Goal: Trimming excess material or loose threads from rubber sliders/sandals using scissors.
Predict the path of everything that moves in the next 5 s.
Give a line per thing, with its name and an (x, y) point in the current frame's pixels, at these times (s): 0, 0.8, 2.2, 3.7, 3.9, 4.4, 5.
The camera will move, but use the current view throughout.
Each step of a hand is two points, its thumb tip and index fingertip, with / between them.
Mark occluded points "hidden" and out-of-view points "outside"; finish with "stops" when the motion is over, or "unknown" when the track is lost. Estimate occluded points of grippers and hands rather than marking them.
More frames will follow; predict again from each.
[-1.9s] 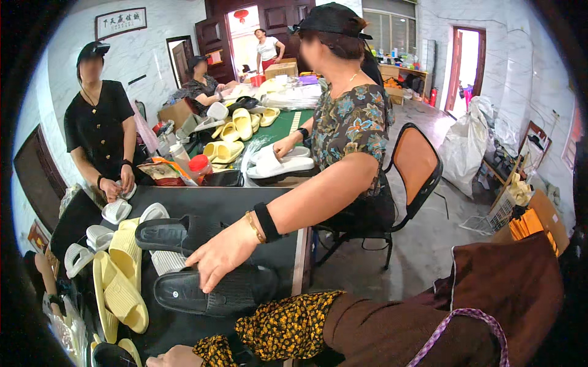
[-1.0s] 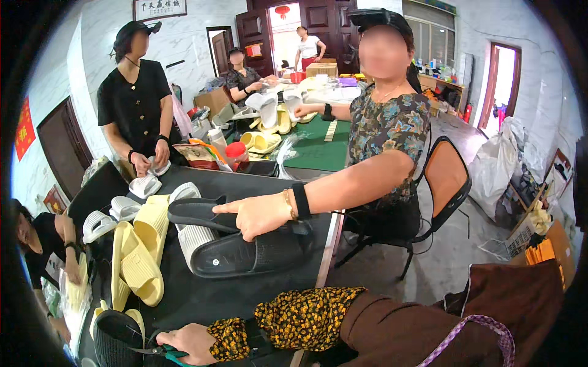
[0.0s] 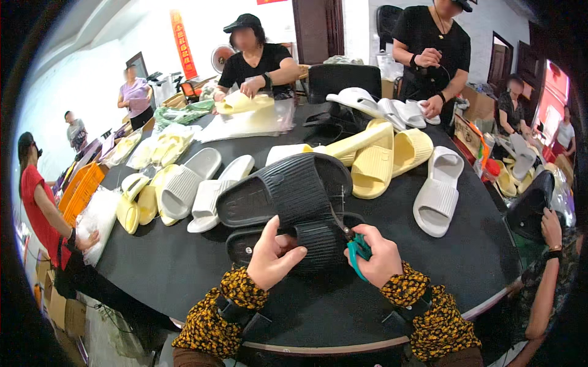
teal-handled scissors: (353, 240) (353, 241) (337, 237) (354, 229) (354, 232) stops
left hand: (301, 250)/(276, 214) (303, 249)/(280, 213) (285, 246)/(270, 215) unknown
right hand: (348, 251)/(356, 231) (349, 250)/(357, 230) (340, 248)/(345, 230) (351, 237)/(359, 220) (353, 241)/(360, 222) stops

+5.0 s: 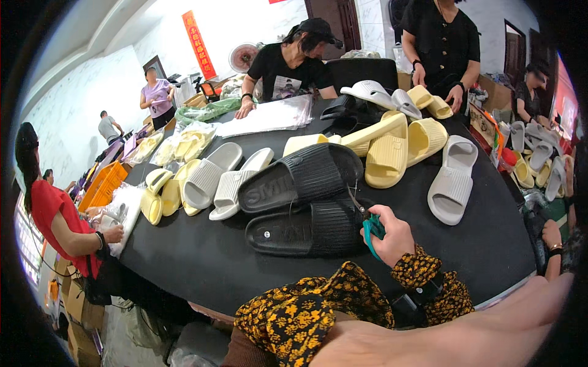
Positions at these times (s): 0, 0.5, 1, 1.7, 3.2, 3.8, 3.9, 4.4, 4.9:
teal-handled scissors: (367, 220) (370, 220) (372, 218) (376, 215) (370, 210) (410, 190) (403, 191) (402, 213) (396, 210)
tied pair of black slides: (305, 202) (305, 202) (305, 202) (305, 202) (322, 187) (413, 157) (411, 158) (413, 171) (413, 171)
left hand: outside/(483, 356) (484, 354)/(485, 349) (489, 350)/(483, 352) (412, 256)/(425, 282) (328, 202)/(328, 191) (397, 142)/(396, 148) (391, 155)/(388, 150) (281, 171)/(283, 162) (204, 201)/(202, 193)
right hand: (365, 228)/(374, 210) (366, 229)/(375, 210) (368, 227)/(376, 207) (369, 228)/(378, 207) (363, 219)/(375, 198) (395, 196)/(417, 176) (394, 198)/(415, 180) (391, 216)/(406, 195) (384, 216)/(395, 197)

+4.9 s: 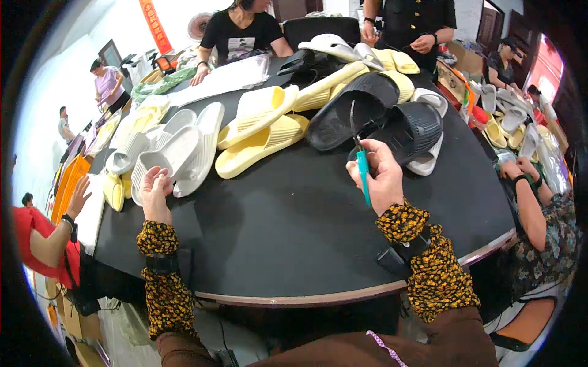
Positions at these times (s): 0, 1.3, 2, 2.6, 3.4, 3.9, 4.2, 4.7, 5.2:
teal-handled scissors: (361, 161) (355, 163) (354, 165) (355, 166) (348, 161) (317, 186) (297, 200) (331, 166) (323, 170)
tied pair of light grey slides: (156, 161) (160, 167) (173, 165) (185, 151) (224, 233) (221, 228) (218, 218) (217, 211) (259, 208)
left hand: (161, 175)/(158, 167) (133, 175)/(131, 170) (144, 173)/(145, 169) (124, 153)/(130, 143) (155, 233)/(161, 233) (168, 260)/(168, 256) (164, 242)/(160, 237) (182, 223)/(179, 217) (237, 223)/(236, 218)
right hand: (348, 167)/(359, 147) (344, 171)/(353, 150) (343, 172)/(352, 152) (343, 171)/(353, 149) (339, 168)/(349, 147) (316, 195)/(316, 168) (301, 217)/(294, 184) (329, 183)/(330, 155) (322, 185)/(325, 161)

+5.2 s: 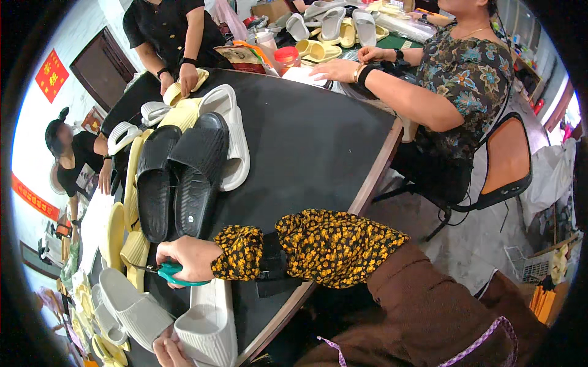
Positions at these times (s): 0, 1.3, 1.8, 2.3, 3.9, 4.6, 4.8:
teal-handled scissors: (164, 271) (188, 257) (192, 258) (195, 259) (176, 256) (179, 258) (180, 253)
tied pair of light grey slides: (173, 317) (194, 323) (194, 323) (200, 322) (139, 272) (128, 305) (121, 296)
left hand: (168, 340)/(167, 336) outside (173, 352)/(157, 347) (158, 333)/(146, 327) (179, 338)/(172, 340) (138, 349)/(125, 338) (122, 332)/(111, 319)
right hand: (172, 283)/(161, 262) (191, 273)/(184, 254) (195, 272)/(186, 253) (197, 273)/(188, 256) (179, 266)/(172, 248) (181, 267)/(171, 251) (180, 265)/(173, 243)

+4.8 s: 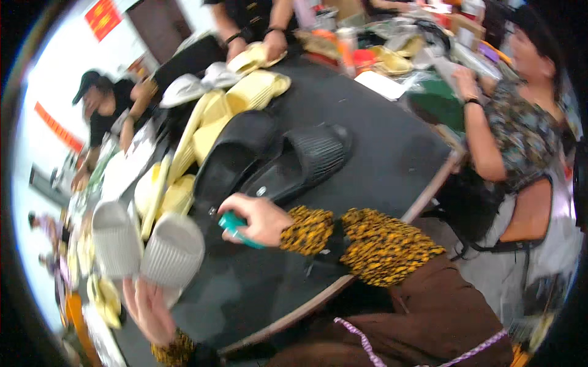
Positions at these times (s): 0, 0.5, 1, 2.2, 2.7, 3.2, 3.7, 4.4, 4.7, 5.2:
teal-handled scissors: (230, 222) (229, 232) (229, 232) (224, 216) (218, 206) (228, 205) (246, 204) (248, 206) (241, 207) (240, 208)
tied pair of light grey slides: (147, 250) (155, 246) (167, 240) (193, 237) (186, 178) (238, 147) (230, 151) (238, 139) (247, 127) (248, 120)
left hand: (138, 286)/(127, 269) (155, 282)/(142, 262) (169, 280)/(153, 257) (180, 273)/(167, 254) (149, 210)/(149, 192) (197, 168)/(192, 152) (240, 219)/(219, 183) (252, 195)/(244, 158) (258, 188)/(249, 147) (259, 173)/(254, 130)
right hand: (227, 234)/(224, 211) (233, 244)/(228, 222) (232, 242)/(226, 221) (227, 226)/(223, 200) (219, 224)/(217, 190) (229, 216)/(226, 184) (239, 217)/(236, 187) (240, 217)/(237, 188) (235, 222)/(231, 191) (232, 221)/(231, 192)

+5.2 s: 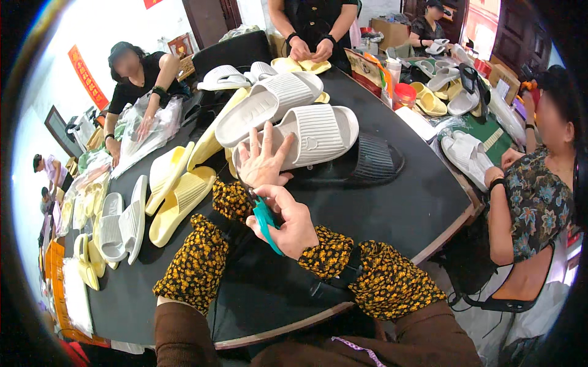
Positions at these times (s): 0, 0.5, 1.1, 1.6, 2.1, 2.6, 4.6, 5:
teal-handled scissors: (262, 211) (262, 211) (265, 207) (269, 205) (275, 201) (276, 206) (249, 215) (251, 211)
tied pair of light grey slides: (287, 124) (293, 114) (290, 109) (292, 118) stops
left hand: (283, 179)/(290, 136) (289, 170)/(298, 126) (287, 160)/(300, 115) (261, 197)/(263, 166) (177, 218)/(169, 203) (168, 228)/(163, 218) (174, 230)/(173, 223) (174, 229)/(173, 221)
right hand: (250, 221)/(257, 193) (250, 222)/(257, 194) (253, 218)/(262, 189) (257, 213)/(264, 185) (264, 210)/(269, 189) (264, 214)/(267, 190) (250, 226)/(250, 204) (251, 222)/(251, 200)

